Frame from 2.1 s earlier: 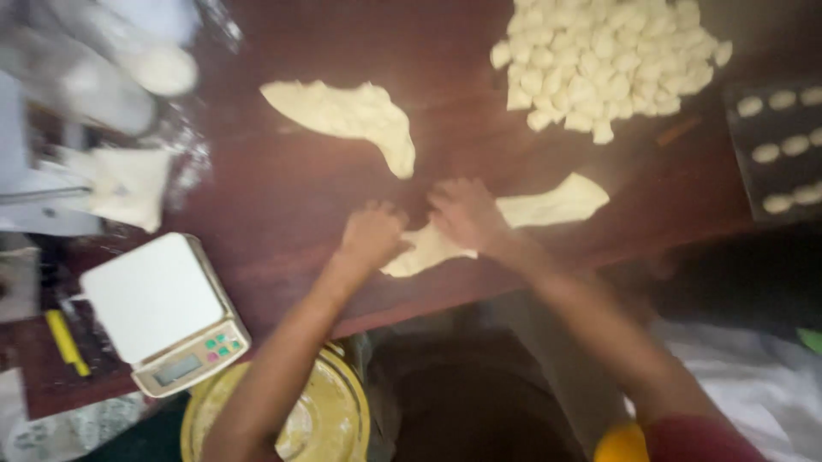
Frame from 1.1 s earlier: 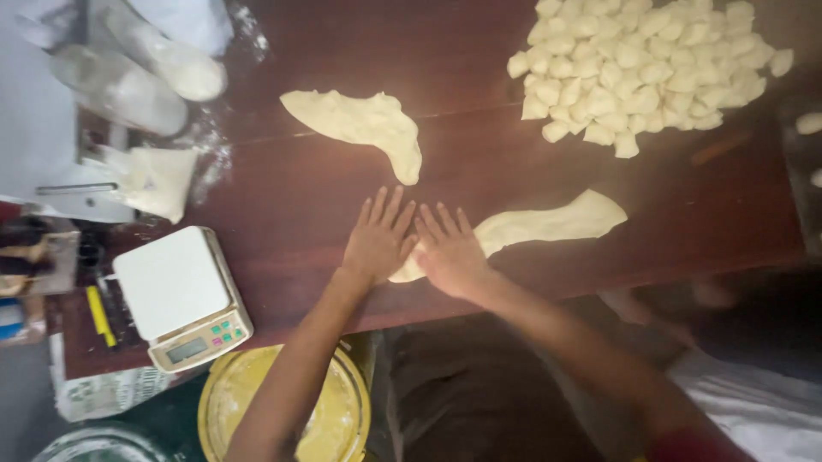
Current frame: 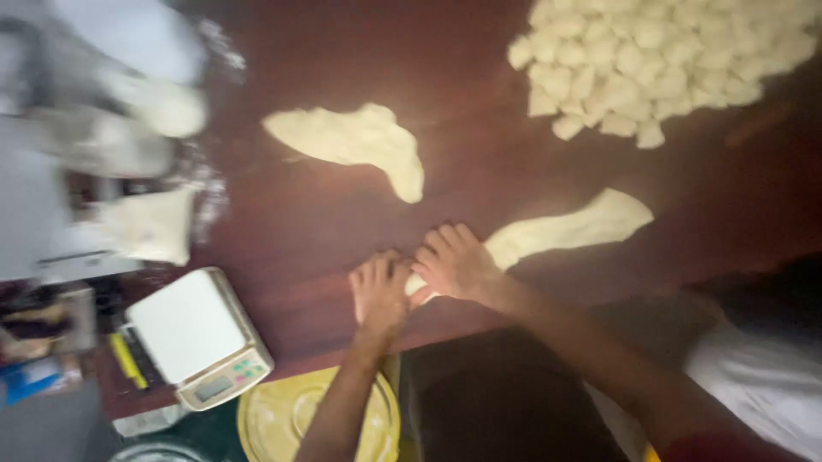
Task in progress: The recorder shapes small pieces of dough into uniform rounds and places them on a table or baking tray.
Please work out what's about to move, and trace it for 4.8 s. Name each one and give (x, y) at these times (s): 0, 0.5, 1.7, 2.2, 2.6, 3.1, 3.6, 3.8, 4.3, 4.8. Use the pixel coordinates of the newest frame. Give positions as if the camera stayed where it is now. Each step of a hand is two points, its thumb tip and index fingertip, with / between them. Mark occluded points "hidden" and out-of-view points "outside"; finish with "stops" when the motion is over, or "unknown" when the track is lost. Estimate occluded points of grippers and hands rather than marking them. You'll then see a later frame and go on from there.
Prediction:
long strip of dough: (506, 245) (498, 254) (516, 257) (484, 252) (497, 262) (508, 269) (510, 265) (515, 254) (519, 263) (495, 267)
left hand: (432, 290)/(408, 261) (426, 314)/(403, 300) (526, 253)/(519, 233) (523, 247)/(507, 215) (545, 243)/(531, 207) (537, 259)/(535, 227) (543, 264)/(536, 221) (551, 260)/(539, 218) (622, 233)/(624, 210) (613, 231)/(595, 189)
right hand: (413, 298)/(419, 268) (404, 318)/(415, 280) (614, 227)/(624, 210) (579, 227)/(575, 203) (586, 235)/(575, 219) (587, 248)/(591, 226) (535, 250)/(539, 206) (575, 234)/(554, 213) (640, 234)/(641, 224) (587, 190)/(597, 194)

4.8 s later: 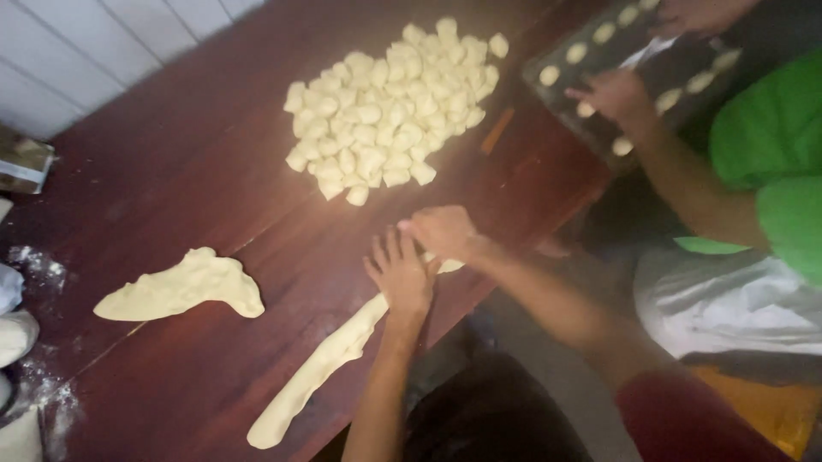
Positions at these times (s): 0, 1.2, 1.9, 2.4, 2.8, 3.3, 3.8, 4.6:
long strip of dough: (357, 330) (358, 329) (385, 317) (371, 292) (383, 322) (356, 281) (365, 323) (366, 306)
left hand: (442, 256)/(411, 228) (450, 277)/(438, 258) (397, 330)/(366, 303) (371, 272)/(343, 251) (411, 338)/(394, 308) (368, 242)/(340, 219) (472, 307)/(458, 276) (506, 277)/(485, 242)
right hand: (408, 231)/(423, 229) (435, 236)/(448, 244) (444, 296)/(435, 257) (389, 220)/(395, 175) (430, 307)/(422, 265) (369, 208)/(375, 163) (464, 306)/(460, 265) (499, 266)/(498, 230)

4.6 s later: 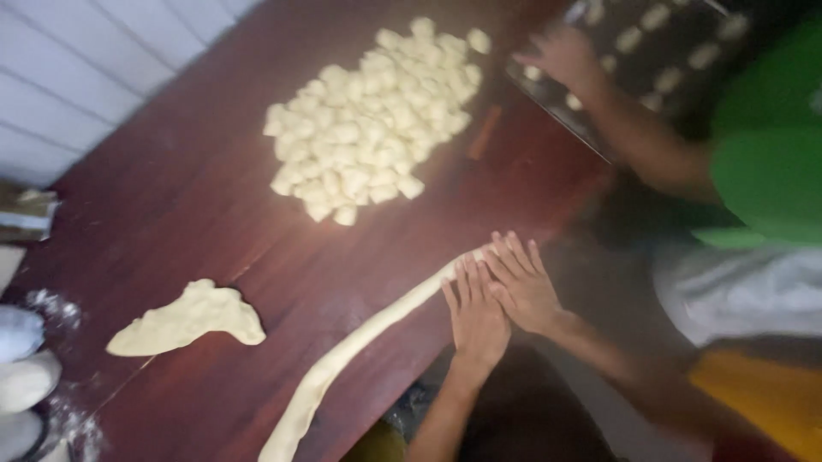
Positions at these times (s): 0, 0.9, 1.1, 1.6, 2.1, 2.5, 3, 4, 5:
long strip of dough: (366, 334) (379, 324) (376, 339) (357, 326) (330, 331) (345, 295) (429, 275) stops
baking tray with dough rounds: (629, 62) (629, 62) (629, 62) (629, 62) (629, 62) (629, 62) (629, 62) (629, 62) (614, 77)
left hand: (500, 295)/(476, 261) (294, 440)/(262, 434) (330, 453)/(292, 445) (284, 444)/(244, 426) (229, 431)/(196, 416) (289, 357)/(245, 352) (439, 362)/(425, 339) (544, 173)/(539, 158) (569, 104)/(568, 74)
right hand: (492, 284)/(488, 248) (294, 428)/(267, 393) (327, 457)/(298, 418) (285, 403)/(263, 371) (221, 449)/(205, 386) (277, 313)/(270, 261) (510, 322)/(500, 290) (637, 185)/(630, 181) outside

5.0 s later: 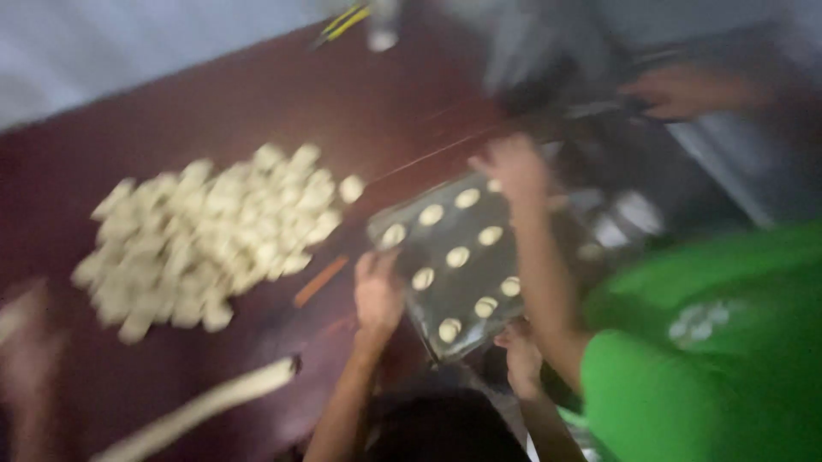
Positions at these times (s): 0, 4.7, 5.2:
left hand: (391, 278)/(394, 250) (684, 214)/(667, 209) (639, 13)/(620, 4)
right hand: (493, 165)/(502, 150) (796, 15)/(789, 16) (627, 13)/(618, 11)

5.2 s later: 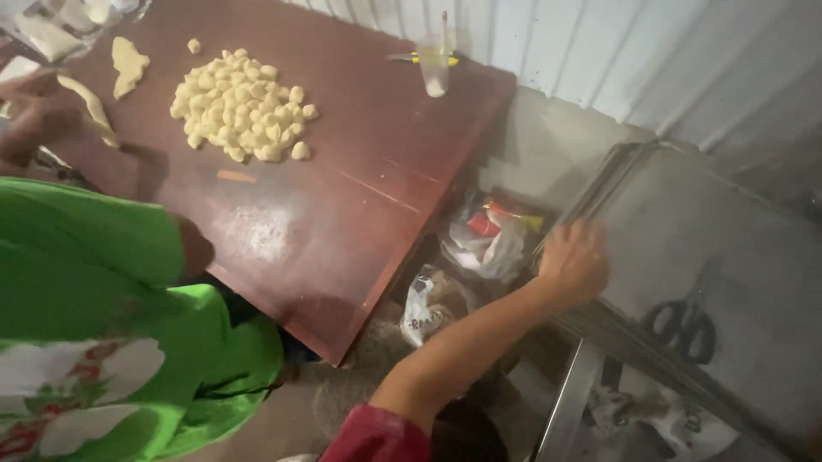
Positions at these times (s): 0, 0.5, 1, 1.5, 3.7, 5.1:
empty metal baking tray: (719, 285) (696, 331) (686, 408) (694, 384) (540, 288) (540, 288)
blue-handled scissors: (687, 318) (687, 318) (610, 331) (625, 349) (380, 150) (380, 150)
left hand: (600, 258)/(595, 230) (559, 246)/(557, 232) (598, 342)/(604, 302) (595, 367)/(615, 337) (479, 344)/(492, 344) (280, 188)/(273, 179)
right hand: (723, 291)/(730, 284) (647, 339)/(643, 328) outside (562, 433)/(554, 420) unknown

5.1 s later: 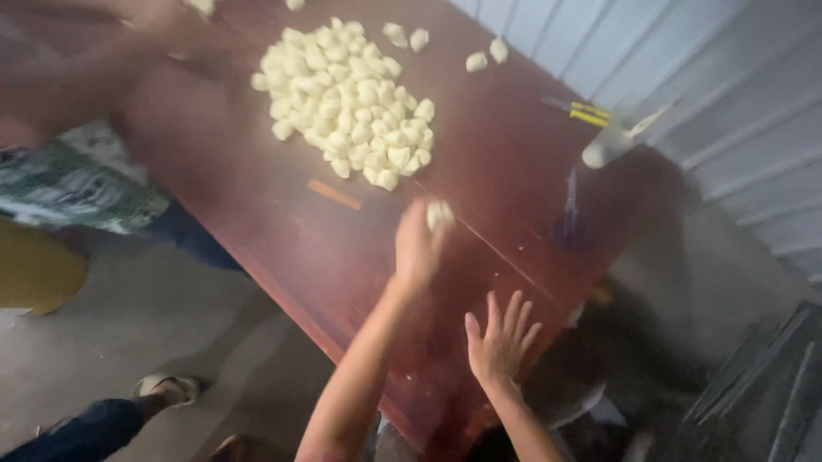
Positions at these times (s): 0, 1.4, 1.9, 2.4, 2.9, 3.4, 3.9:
left hand: (445, 225)/(436, 210) (441, 287)/(440, 283) (410, 300)/(410, 288) (419, 311)/(416, 302) (409, 312)/(413, 301) (416, 318)/(422, 305) (416, 337)/(411, 331)
right hand: (469, 321)/(498, 297) (465, 289)/(469, 294) (446, 283)/(455, 284) (453, 279)/(458, 281) (469, 290)/(471, 291) (460, 278)/(466, 280) (452, 291)/(459, 292)

